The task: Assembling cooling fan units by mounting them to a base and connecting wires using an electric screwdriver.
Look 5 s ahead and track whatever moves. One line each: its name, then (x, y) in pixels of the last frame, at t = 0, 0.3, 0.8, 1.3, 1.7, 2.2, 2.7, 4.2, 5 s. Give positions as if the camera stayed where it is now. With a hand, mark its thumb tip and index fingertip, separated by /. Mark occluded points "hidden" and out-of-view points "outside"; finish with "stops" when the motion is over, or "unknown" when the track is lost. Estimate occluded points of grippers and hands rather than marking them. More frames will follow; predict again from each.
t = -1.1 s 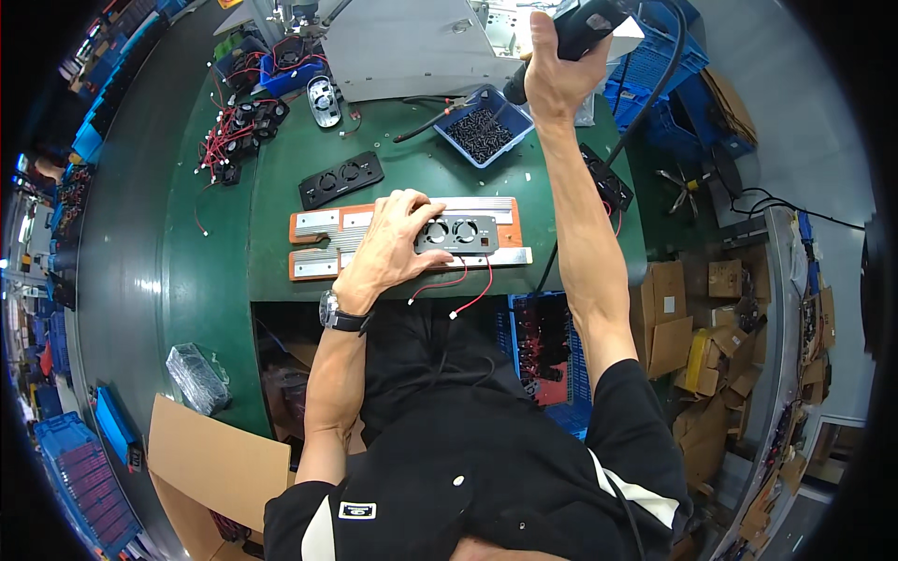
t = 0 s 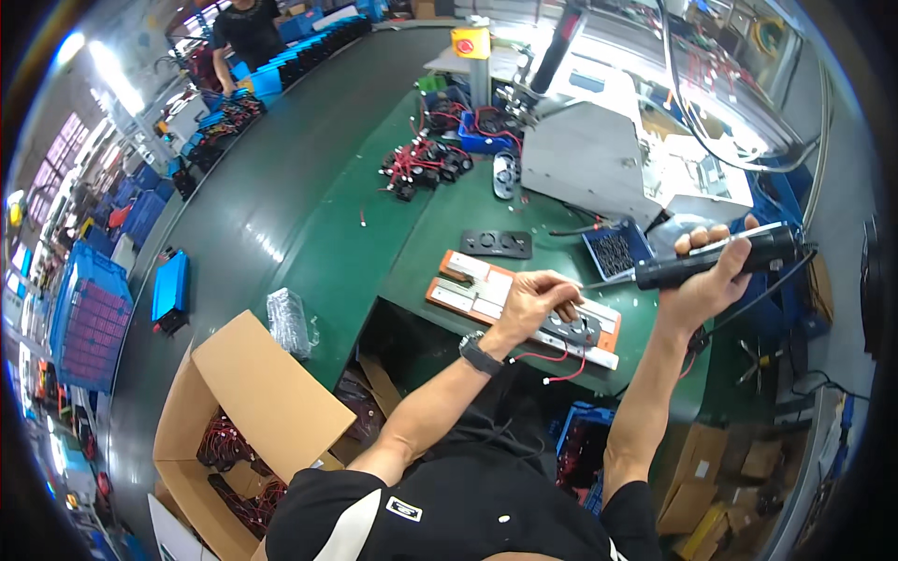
black electric screwdriver: (718, 259) (721, 261) (710, 249) (696, 264) (687, 263) (682, 264) (676, 265) (715, 220) (706, 223)
left hand: (570, 286)/(577, 288) (569, 288)/(578, 296) (569, 313)/(572, 276) (568, 350)/(581, 313) (568, 349)/(582, 312) (566, 349)/(581, 312) (568, 350)/(582, 314) (610, 272)/(609, 245) (612, 255)/(613, 252)
right hand: (744, 239)/(745, 217) (748, 247)/(746, 222) (721, 229)/(747, 218) (680, 249)/(733, 239) (669, 249)/(709, 240) (656, 256)/(692, 247) (650, 260)/(701, 242) (700, 200)/(743, 203) (701, 202)/(738, 209)

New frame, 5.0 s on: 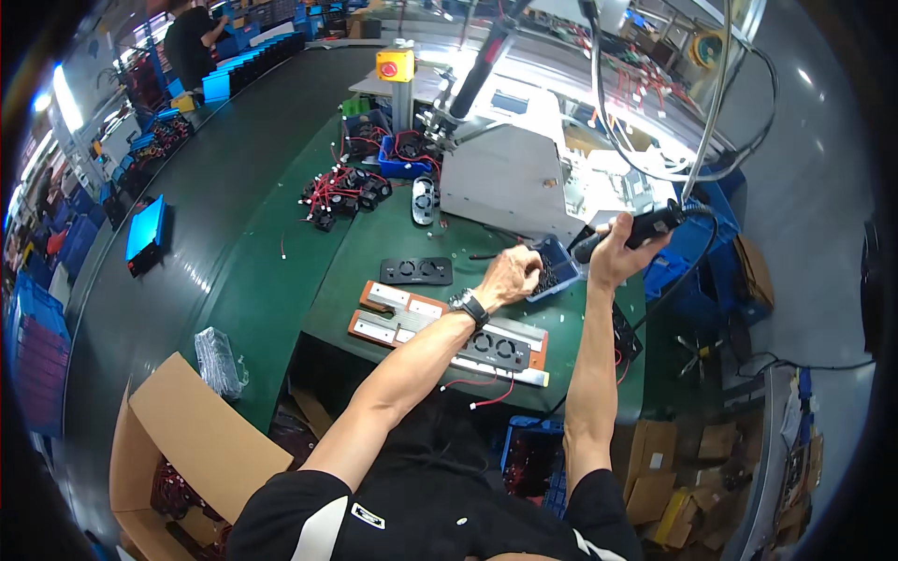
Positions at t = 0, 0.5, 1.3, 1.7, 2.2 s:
black electric screwdriver: (630, 231) (644, 224) (657, 240) (657, 264) (644, 273)
small black screw: hidden hidden hidden (528, 295) (533, 319)
left hand: (534, 269)/(535, 266) (538, 275)/(542, 261) (527, 266)/(533, 250) (519, 304)/(526, 287) (511, 323)/(519, 309)
right hand: (624, 212)/(664, 215) (631, 204)/(674, 204) (646, 218)/(691, 223) (655, 247)/(680, 241) (644, 252)/(670, 245)

